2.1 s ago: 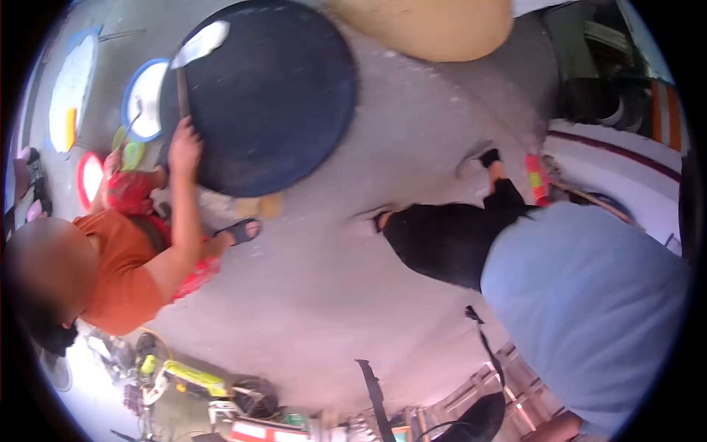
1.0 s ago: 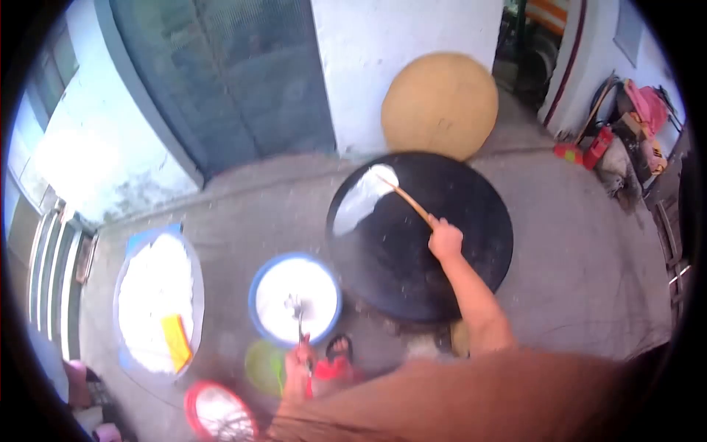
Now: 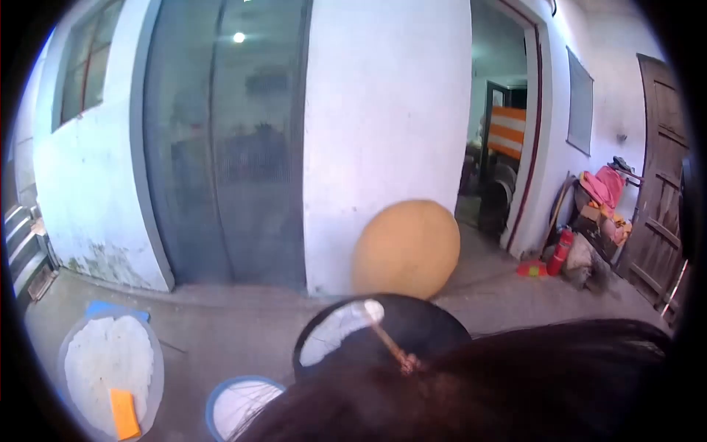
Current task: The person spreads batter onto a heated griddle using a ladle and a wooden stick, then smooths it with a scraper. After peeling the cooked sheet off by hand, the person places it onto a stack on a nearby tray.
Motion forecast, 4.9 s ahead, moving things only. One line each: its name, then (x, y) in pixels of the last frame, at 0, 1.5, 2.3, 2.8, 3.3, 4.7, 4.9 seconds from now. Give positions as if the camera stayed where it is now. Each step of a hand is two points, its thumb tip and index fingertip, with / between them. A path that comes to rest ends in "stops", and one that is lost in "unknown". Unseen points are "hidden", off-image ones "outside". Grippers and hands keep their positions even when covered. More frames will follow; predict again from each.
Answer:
wooden spreading stick: (389, 344) (427, 339) (462, 339) (435, 345) (451, 355) (377, 372) (374, 378)
metal ladle: hidden (259, 439) (248, 430) (271, 432) (273, 436) (266, 435) (265, 436)
right hand: (402, 368)/(403, 353) (432, 370)/(440, 349) (473, 356)/(471, 345) (451, 360)/(447, 356) (455, 373)/(456, 366) (398, 390)/(395, 381) (397, 394)/(393, 387)

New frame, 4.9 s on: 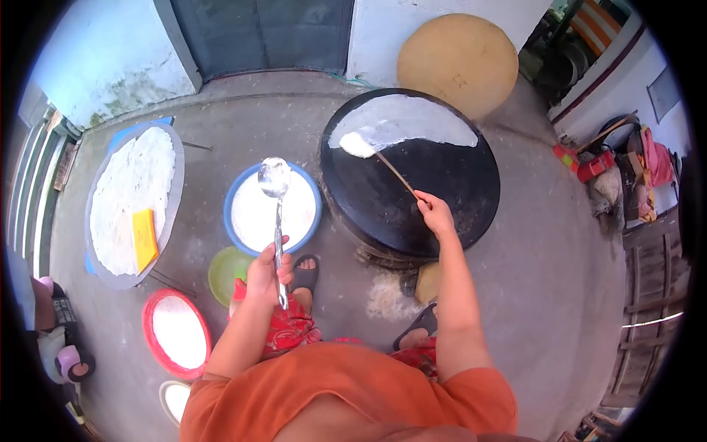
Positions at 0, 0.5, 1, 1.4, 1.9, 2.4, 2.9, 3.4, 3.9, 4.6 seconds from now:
wooden spreading stick: (400, 178) (390, 195) (378, 215) (340, 194) (349, 228) (340, 220) (368, 230) (401, 253) (390, 246) (439, 250)
metal ladle: (278, 228) (272, 231) (262, 235) (254, 235) (250, 237) (251, 237) (260, 236) (268, 231) (273, 229) (281, 227)
left hand: (272, 244)/(286, 238) (266, 247)/(279, 241) (255, 250)/(269, 244) (247, 250)/(260, 244) (246, 247)/(258, 243) (245, 245)/(258, 242) (253, 244)/(265, 242) (260, 241)/(274, 238) (266, 237)/(280, 235) (273, 235)/(287, 234)
right hand: (418, 202)/(416, 194) (409, 225)/(408, 215) (373, 260)/(379, 247) (330, 237)/(346, 209) (332, 263)/(355, 236) (328, 261)/(346, 234) (355, 271)/(372, 245) (384, 293)/(403, 267) (393, 290)/(406, 263) (434, 285)/(442, 268)

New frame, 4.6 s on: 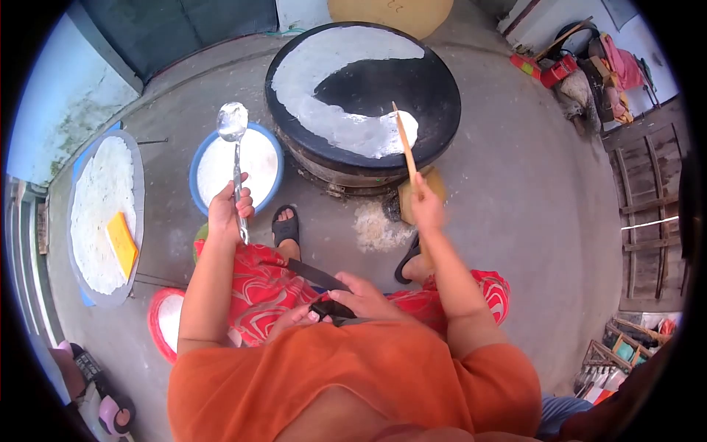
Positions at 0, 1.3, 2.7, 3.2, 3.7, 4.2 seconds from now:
wooden spreading stick: (409, 157) (436, 137) (457, 114) (455, 92) (435, 68) (437, 95)
metal ladle: (237, 171) (253, 163) (265, 158) (273, 153) (278, 147) (271, 155)
left hand: (231, 181)/(245, 176) (245, 174)/(261, 169) (258, 172)/(270, 165) (263, 166)/(276, 159) (268, 161)/(282, 155) (260, 170)/(275, 164)
right hand: (414, 195)/(417, 175) (449, 168)/(448, 150) (473, 141)/(470, 128) (472, 117)/(465, 102) (448, 85)/(446, 78) (443, 107)/(441, 105)

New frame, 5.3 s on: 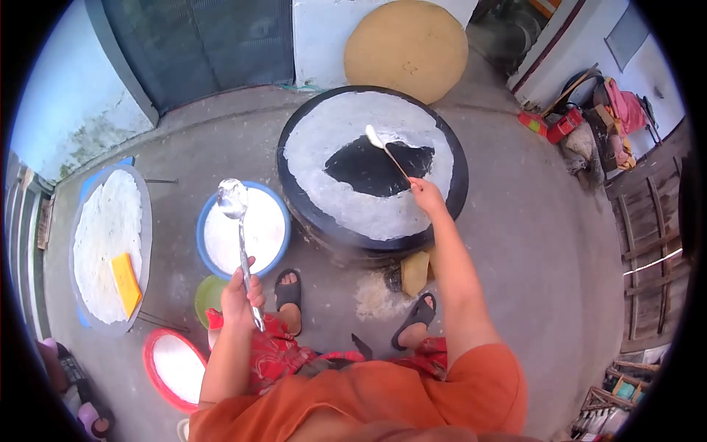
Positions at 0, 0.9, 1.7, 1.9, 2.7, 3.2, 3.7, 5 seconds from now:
wooden spreading stick: (400, 168) (401, 173) (369, 192) (351, 207) (396, 192) (428, 188) (445, 194) (379, 215)
metal ladle: (243, 252) (249, 250) (254, 253) (253, 253) (256, 248) (261, 248) (266, 248) (268, 254)
left hand: (238, 269)/(250, 260) (245, 267)/(257, 259) (249, 269)/(263, 261) stops
right hand: (416, 184)/(412, 179) (409, 197)/(406, 191) (388, 227)/(381, 209) (368, 237)/(364, 219) (402, 227)/(404, 211) (427, 225)/(430, 212) (453, 210)/(450, 205) (400, 235)/(398, 226)

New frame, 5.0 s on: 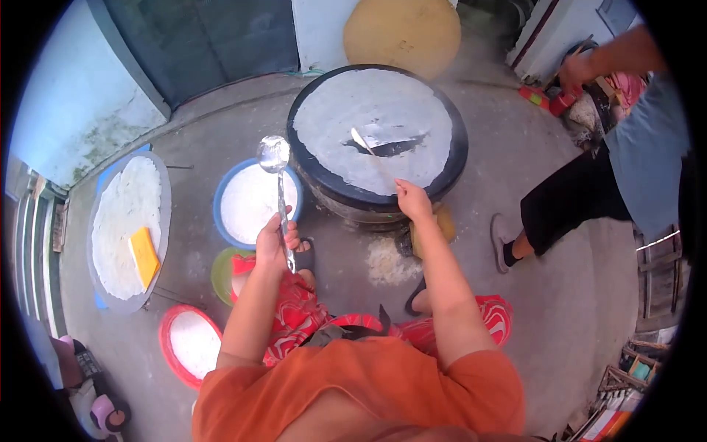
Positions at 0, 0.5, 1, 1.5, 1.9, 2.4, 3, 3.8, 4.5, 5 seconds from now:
wooden spreading stick: (383, 170) (403, 179) (412, 181) (410, 189) (437, 184) (456, 190) (401, 190) (380, 206) (399, 203) (378, 227)
metal ladle: (282, 202) (280, 204) (281, 204) (281, 203) (286, 201) (288, 201) (309, 209) (342, 185) (300, 167) (232, 224)
left hand: (277, 214)/(289, 209) (276, 215)/(290, 210) (276, 216)/(290, 211) (276, 214)/(289, 209) (280, 214)/(293, 208) (282, 213)/(295, 208) (302, 219)/(312, 217) (345, 207)/(349, 205) (288, 184)/(315, 173) (227, 230)/(239, 230)
right hand: (404, 187)/(401, 179) (421, 194)/(418, 183) (416, 214)/(414, 194) (415, 217)/(420, 196) (439, 205)/(443, 194) (455, 209)/(452, 202) (415, 217)/(415, 209) (387, 228)/(386, 219) (397, 212)/(397, 203) (394, 249)/(397, 239)

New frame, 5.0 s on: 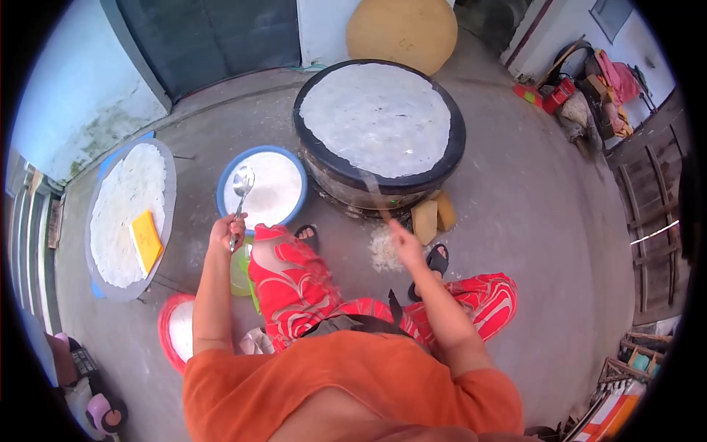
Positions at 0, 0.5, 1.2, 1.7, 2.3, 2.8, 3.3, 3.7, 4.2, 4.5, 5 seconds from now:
wooden spreading stick: (383, 210) (424, 198) (425, 196) (412, 170) (399, 163) (410, 166) (416, 163) (408, 152) (407, 169) (429, 171) (420, 172)
metal ladle: (239, 207) (255, 216) stops
left hand: (233, 213)/(245, 213) (239, 216)/(243, 218) (326, 130)/(332, 129) (329, 139)/(338, 139) (330, 138)/(339, 139) (331, 139)/(341, 140) stops
right hand: (400, 231)/(402, 222) (427, 227)/(430, 216) (421, 231)/(432, 207) (419, 192)/(420, 179) (408, 181)/(406, 172) (417, 186)/(416, 177) (425, 181)/(421, 173) (412, 170)/(413, 159) (421, 188)/(416, 180) (439, 191)/(435, 182) (425, 195)/(423, 185)

